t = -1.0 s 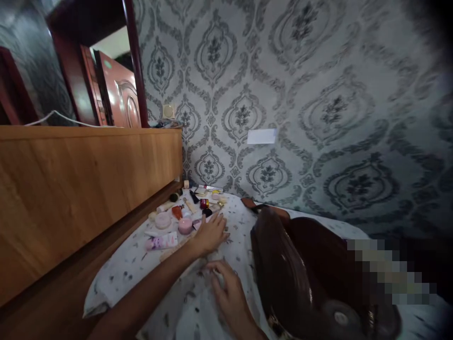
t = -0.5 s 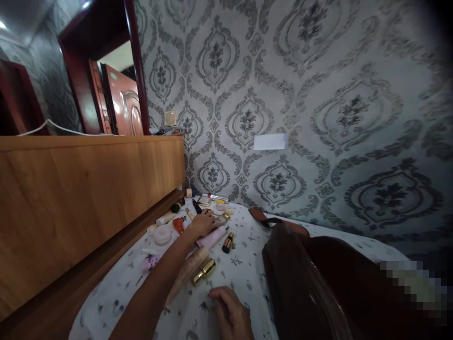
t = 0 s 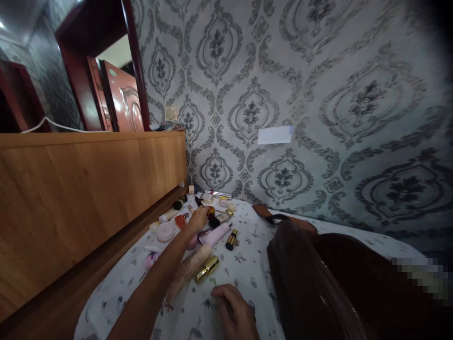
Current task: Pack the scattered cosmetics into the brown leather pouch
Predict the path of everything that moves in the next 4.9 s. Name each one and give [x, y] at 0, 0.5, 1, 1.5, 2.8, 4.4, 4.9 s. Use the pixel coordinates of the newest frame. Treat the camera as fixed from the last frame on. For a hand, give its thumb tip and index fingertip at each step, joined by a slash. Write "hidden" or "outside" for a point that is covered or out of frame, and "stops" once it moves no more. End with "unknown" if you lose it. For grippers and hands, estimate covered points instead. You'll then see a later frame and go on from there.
left hand: [207, 217]/[211, 213] [187, 209]/[188, 208] [189, 223]/[192, 216] [202, 240]/[212, 233] [181, 234]/[185, 226] [211, 199]/[207, 195] [216, 195]/[206, 192]

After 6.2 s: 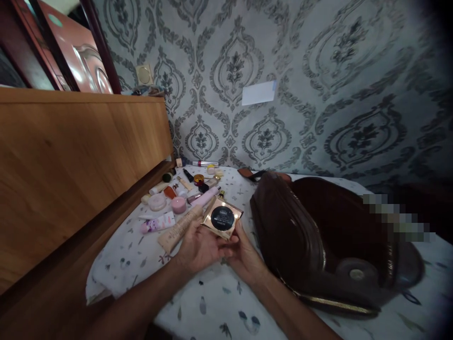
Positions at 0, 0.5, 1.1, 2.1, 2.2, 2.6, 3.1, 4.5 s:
square gold compact with black round center: [222, 218] [223, 218] [222, 222] [220, 223] [220, 224] [225, 223] [240, 220] [359, 175]
left hand: [204, 217]/[227, 223] [204, 216]/[229, 225] [204, 214]/[229, 227] [212, 214]/[218, 217] [216, 219]/[217, 217] [225, 228]/[219, 217] [218, 223]/[228, 218] [331, 164]/[312, 173]

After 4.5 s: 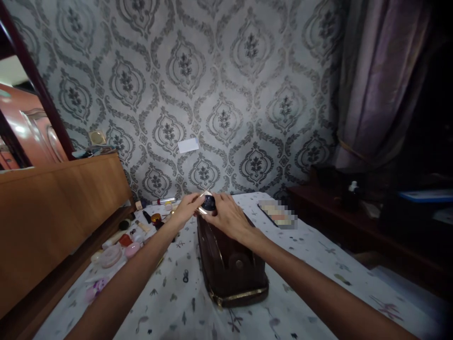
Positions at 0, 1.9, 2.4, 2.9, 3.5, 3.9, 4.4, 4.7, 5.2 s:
square gold compact with black round center: [207, 203] hidden [219, 227] stops
brown leather pouch: [230, 257] [230, 257] [230, 254] [233, 255] [231, 245] [226, 251] stops
left hand: [207, 196]/[208, 201] [201, 225]/[206, 222] [210, 235]/[207, 221] [211, 237]/[209, 222] [208, 234]/[205, 221] [204, 237]/[204, 224] [188, 273]/[189, 265] [191, 277]/[192, 270] [190, 265]/[190, 258]
right hand: [205, 212]/[209, 199] [208, 224]/[210, 222] [250, 227]/[245, 219] [253, 228]/[246, 220] [250, 219]/[242, 206] [246, 229]/[242, 217] [311, 286]/[308, 272] [310, 286]/[306, 273] [295, 269]/[291, 265]

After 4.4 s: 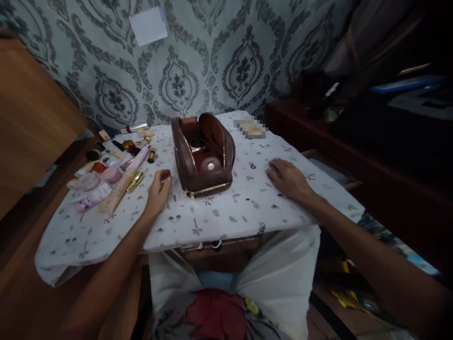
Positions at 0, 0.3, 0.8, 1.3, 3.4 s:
left hand: [169, 178]/[170, 174] [172, 180]/[173, 176] [169, 171]/[170, 167] [193, 151]/[173, 130] [188, 201]/[196, 189]
right hand: [267, 170]/[268, 163] [267, 170]/[265, 164] [261, 158]/[257, 158] [222, 126]/[218, 109] [190, 205]/[181, 189]

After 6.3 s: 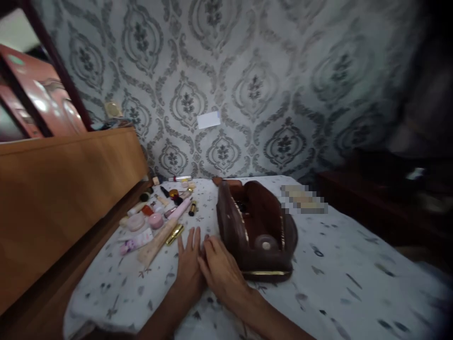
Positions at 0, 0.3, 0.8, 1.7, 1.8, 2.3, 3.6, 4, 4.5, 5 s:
round clear powder jar with pink lid: [135, 222] [135, 222] [135, 222] [135, 222] [135, 222] [135, 222] [135, 221] [136, 213] [184, 240] [187, 246]
left hand: [204, 254]/[210, 238] [204, 255]/[207, 237] [203, 260]/[205, 241] [202, 258]/[207, 239] [202, 258]/[207, 240] [203, 261]/[206, 240] [138, 229]/[141, 209] [140, 217]/[139, 203] [171, 233]/[182, 229] [176, 238]/[188, 231]
right hand: [203, 257]/[199, 250] [198, 254]/[195, 251] [198, 257]/[195, 256] [198, 257]/[194, 252] [198, 257]/[195, 255] [197, 257]/[194, 251] [191, 266]/[198, 280] [192, 267]/[198, 280] [194, 265]/[192, 241] [194, 261]/[194, 239]

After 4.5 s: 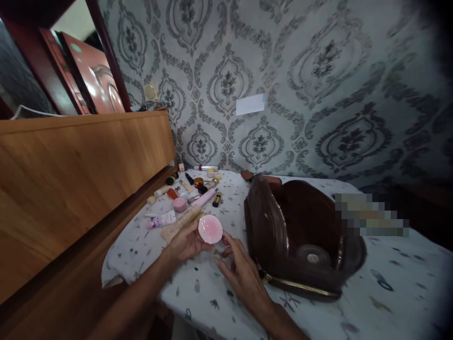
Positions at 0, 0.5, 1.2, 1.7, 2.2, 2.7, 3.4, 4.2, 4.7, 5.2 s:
round clear powder jar with pink lid: [210, 230] [214, 236] [219, 246] [221, 243] [232, 257] outside [314, 202] hidden hidden hidden
left hand: [198, 220]/[209, 219] [204, 226]/[216, 221] [215, 262]/[223, 229] [204, 248]/[221, 231] [212, 247]/[224, 240] [217, 246]/[228, 243] [218, 246]/[228, 246] [216, 256]/[225, 256] [222, 257]/[230, 258] [221, 255]/[229, 258]
right hand: [221, 257]/[220, 233] [221, 253]/[223, 231] [215, 263]/[224, 231] [228, 246]/[218, 242] [240, 262]/[225, 248] [352, 250]/[303, 208] [283, 206]/[292, 202] unknown

